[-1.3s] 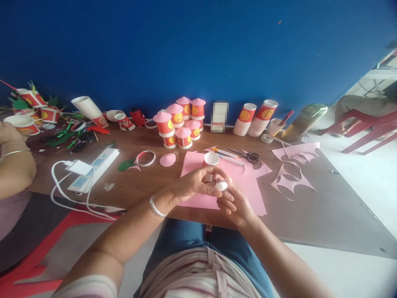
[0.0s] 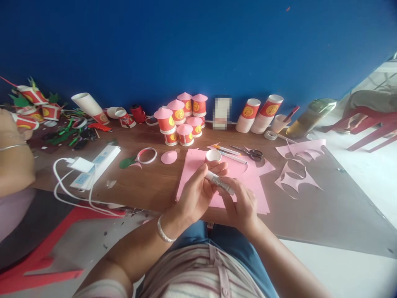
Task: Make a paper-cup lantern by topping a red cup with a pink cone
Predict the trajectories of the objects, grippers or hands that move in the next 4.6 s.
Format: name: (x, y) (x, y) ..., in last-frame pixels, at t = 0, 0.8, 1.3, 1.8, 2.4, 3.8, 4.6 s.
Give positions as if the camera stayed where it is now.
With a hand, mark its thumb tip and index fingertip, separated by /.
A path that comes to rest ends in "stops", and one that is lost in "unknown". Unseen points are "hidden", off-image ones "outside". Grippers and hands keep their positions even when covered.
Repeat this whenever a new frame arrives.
white glue stick: (220, 184) (249, 142) (240, 144) stops
left hand: (209, 163)/(219, 162) (196, 153)/(197, 141) (202, 157)/(205, 152) (201, 150)/(205, 150) (208, 157)/(208, 156) (214, 151)/(210, 153) (212, 152)/(208, 157)
right hand: (219, 187)/(215, 181) (245, 152)/(247, 153) (238, 148)/(235, 144) (212, 172)/(215, 145) (209, 172)/(212, 152) (210, 173)/(209, 153) (208, 173)/(207, 156)

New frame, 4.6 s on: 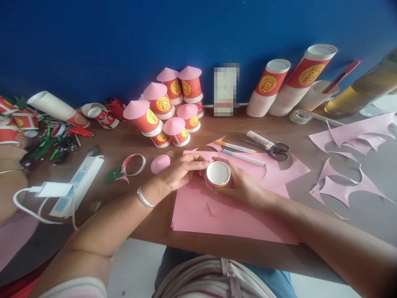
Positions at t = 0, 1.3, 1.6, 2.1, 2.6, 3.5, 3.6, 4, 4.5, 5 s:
left hand: (213, 163)/(208, 168) (193, 177)/(214, 170) (193, 176)/(212, 168) (190, 174)/(207, 165) (202, 162)/(220, 161) (204, 158)/(223, 162) (205, 159)/(223, 162) (200, 160)/(218, 161) (196, 163)/(210, 146) (153, 175)/(159, 182)
right hand: (211, 188)/(208, 162) (213, 186)/(211, 161) (213, 187)/(210, 160) (213, 188)/(210, 162) (213, 188)/(209, 163) (212, 188)/(209, 161) (212, 188)/(209, 162) (212, 188)/(209, 164) (211, 190)/(209, 163) (216, 196)/(216, 155)

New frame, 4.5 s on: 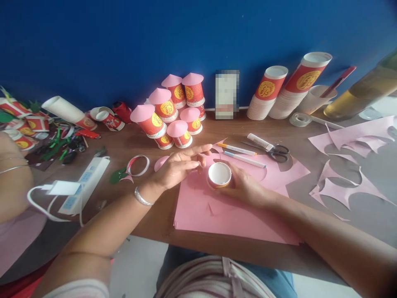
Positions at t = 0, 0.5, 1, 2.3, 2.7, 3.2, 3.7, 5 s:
short red paper cup: (220, 176) (219, 180) (217, 197) stops
pink paper cone: (161, 163) (161, 163) (166, 166) (233, 166) (227, 171) (220, 175) stops
left hand: (198, 163)/(211, 147) (157, 175)/(162, 182) (163, 174)/(168, 151) (228, 180)/(237, 152) (225, 165)/(219, 151) (213, 174)/(210, 163) (211, 173)/(210, 163) (210, 173)/(210, 164)
right hand: (212, 190)/(211, 164) (217, 196)/(217, 156) (234, 176)/(235, 150) (242, 187)/(236, 175) (240, 170)/(247, 177) (232, 174)/(241, 180) (229, 175)/(237, 181) (227, 178)/(236, 184)

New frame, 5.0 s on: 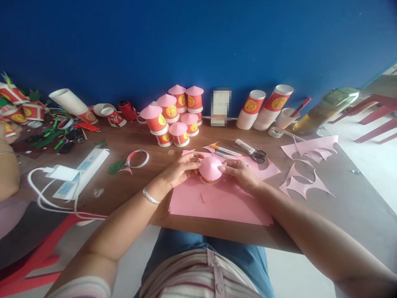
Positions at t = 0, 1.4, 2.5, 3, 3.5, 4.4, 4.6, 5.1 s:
left hand: (204, 164)/(204, 158) (215, 157)/(207, 161) (211, 160)/(204, 164) (206, 156)/(199, 164) (204, 166)/(197, 170) (207, 178)/(203, 146) (210, 181)/(205, 148) (210, 180)/(208, 155)
right hand: (217, 167)/(224, 176) (216, 165)/(221, 174) (216, 169)/(221, 178) (216, 170)/(221, 178) (216, 170)/(221, 177) (213, 180)/(220, 148) (209, 180)/(218, 149) (211, 179)/(214, 153)

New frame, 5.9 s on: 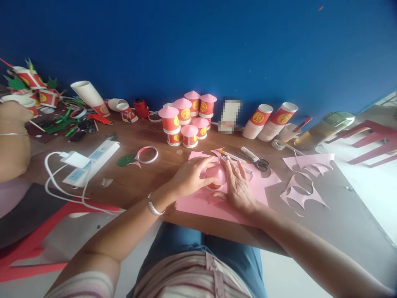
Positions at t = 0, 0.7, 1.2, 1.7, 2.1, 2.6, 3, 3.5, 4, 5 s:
left hand: (218, 180)/(219, 159) (219, 179)/(220, 160) (216, 175)/(216, 152) (215, 158)/(212, 150) (208, 158)/(206, 154) (213, 175)/(206, 164) (215, 178)/(207, 166) (211, 159)/(208, 159) (210, 153)/(208, 156) (218, 156)/(213, 158)
right hand: (212, 192)/(228, 161) (218, 179)/(215, 162) (218, 178)/(216, 162) (218, 179)/(216, 162) (218, 178)/(216, 162) (218, 178)/(216, 163) (219, 178)/(215, 163) (218, 178)/(215, 162) (218, 179)/(216, 162) (228, 166)/(224, 157)

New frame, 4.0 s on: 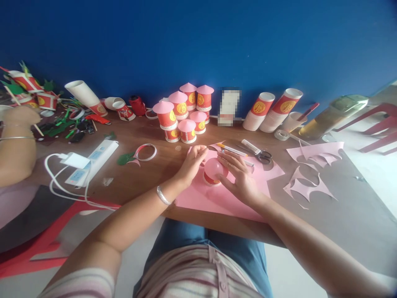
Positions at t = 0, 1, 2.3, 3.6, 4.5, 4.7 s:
left hand: (208, 148)/(207, 151) (215, 151)/(212, 153) (213, 160)/(208, 156) (210, 160)/(207, 158) (218, 182)/(207, 149) (224, 184)/(214, 153)
right hand: (216, 174)/(214, 157) (226, 161)/(222, 152) (223, 164)/(230, 177) (226, 161)/(233, 176) (226, 169)/(229, 148) (236, 157)/(236, 146)

